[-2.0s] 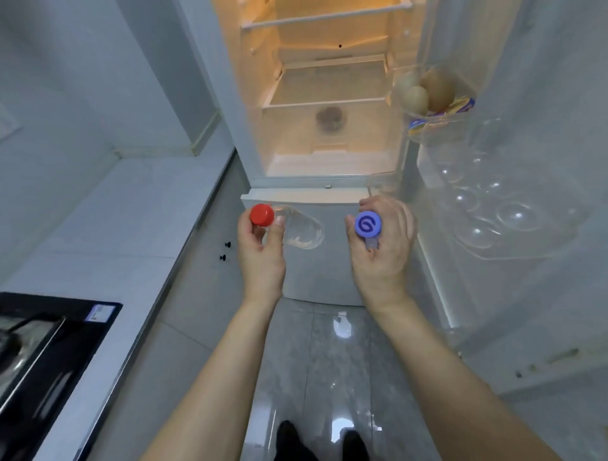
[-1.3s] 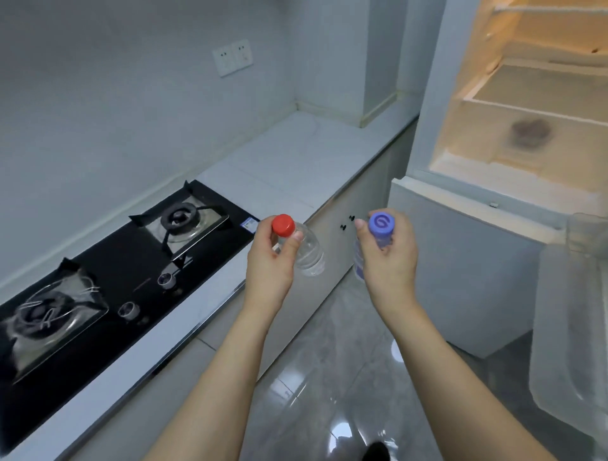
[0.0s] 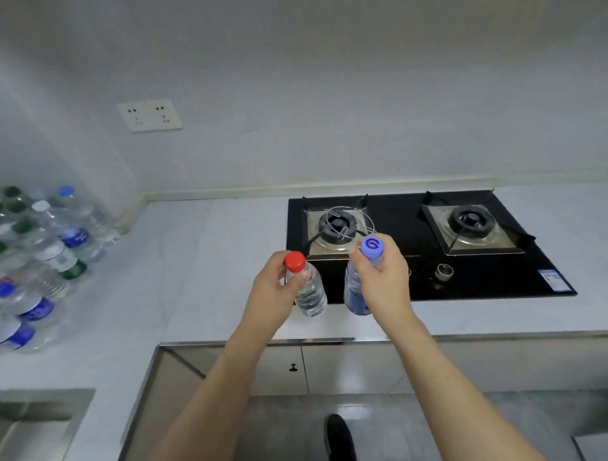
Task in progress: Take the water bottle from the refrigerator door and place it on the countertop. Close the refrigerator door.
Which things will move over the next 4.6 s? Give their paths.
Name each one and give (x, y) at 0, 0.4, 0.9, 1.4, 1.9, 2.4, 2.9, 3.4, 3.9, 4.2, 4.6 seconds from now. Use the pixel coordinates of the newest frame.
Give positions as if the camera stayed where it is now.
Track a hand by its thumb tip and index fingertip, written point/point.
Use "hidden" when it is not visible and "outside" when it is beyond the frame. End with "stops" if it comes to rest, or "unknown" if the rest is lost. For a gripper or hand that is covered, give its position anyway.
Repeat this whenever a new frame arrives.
clear water bottle with red cap: (306, 285) (263, 245) (192, 236) (123, 234) (83, 245) (88, 248) (86, 243) (90, 249) (90, 249) hidden hidden
water bottle with purple cap: (360, 278) (306, 235) (236, 228) (177, 224) (134, 233) (119, 235) (116, 235) (116, 235) (116, 235) (116, 235) hidden
left hand: (308, 271)/(305, 260) (260, 230)/(256, 220) (185, 221)/(178, 214) (114, 219)/(107, 213) (86, 232)/(75, 226) (84, 235)/(77, 230) (83, 232)/(70, 228) (123, 203)/(106, 198) (245, 180)/(234, 167) (325, 182)/(316, 166) (399, 198)/(396, 177)
right hand: (350, 246)/(360, 245) (294, 202)/(300, 200) (213, 199)/(217, 195) (144, 196)/(148, 187) (96, 212)/(107, 209) (84, 215)/(84, 208) (100, 208)/(109, 199) (160, 189)/(169, 179) (282, 177)/(294, 165) (362, 188)/(378, 176) (449, 216)/(472, 205)

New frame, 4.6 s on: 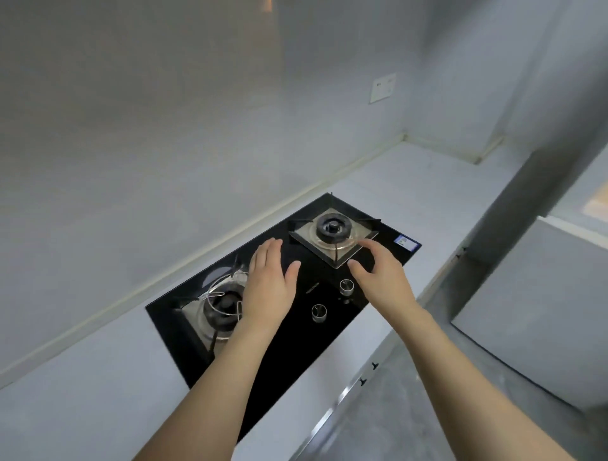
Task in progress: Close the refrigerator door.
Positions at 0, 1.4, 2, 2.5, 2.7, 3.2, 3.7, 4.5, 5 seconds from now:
left hand: (294, 261)/(276, 239) outside outside outside unknown
right hand: (350, 259)/(359, 237) outside outside unknown

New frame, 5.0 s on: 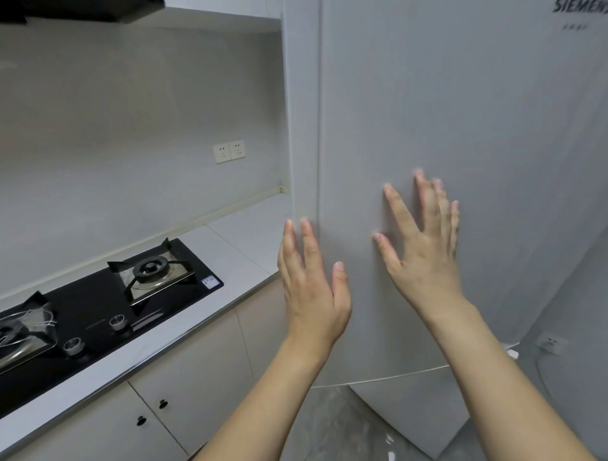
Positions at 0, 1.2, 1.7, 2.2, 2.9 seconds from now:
white upper refrigerator door: (437, 181) (435, 156) (450, 153) (460, 157) (457, 166)
left hand: (335, 261)/(302, 220) (344, 171)/(322, 149) (354, 158)/(336, 138) (366, 149)/(347, 133) (375, 150)/(357, 135)
right hand: (381, 232)/(393, 184) (379, 184)/(392, 143) (384, 171)/(395, 134) (391, 163)/(402, 130) (395, 158)/(406, 128)

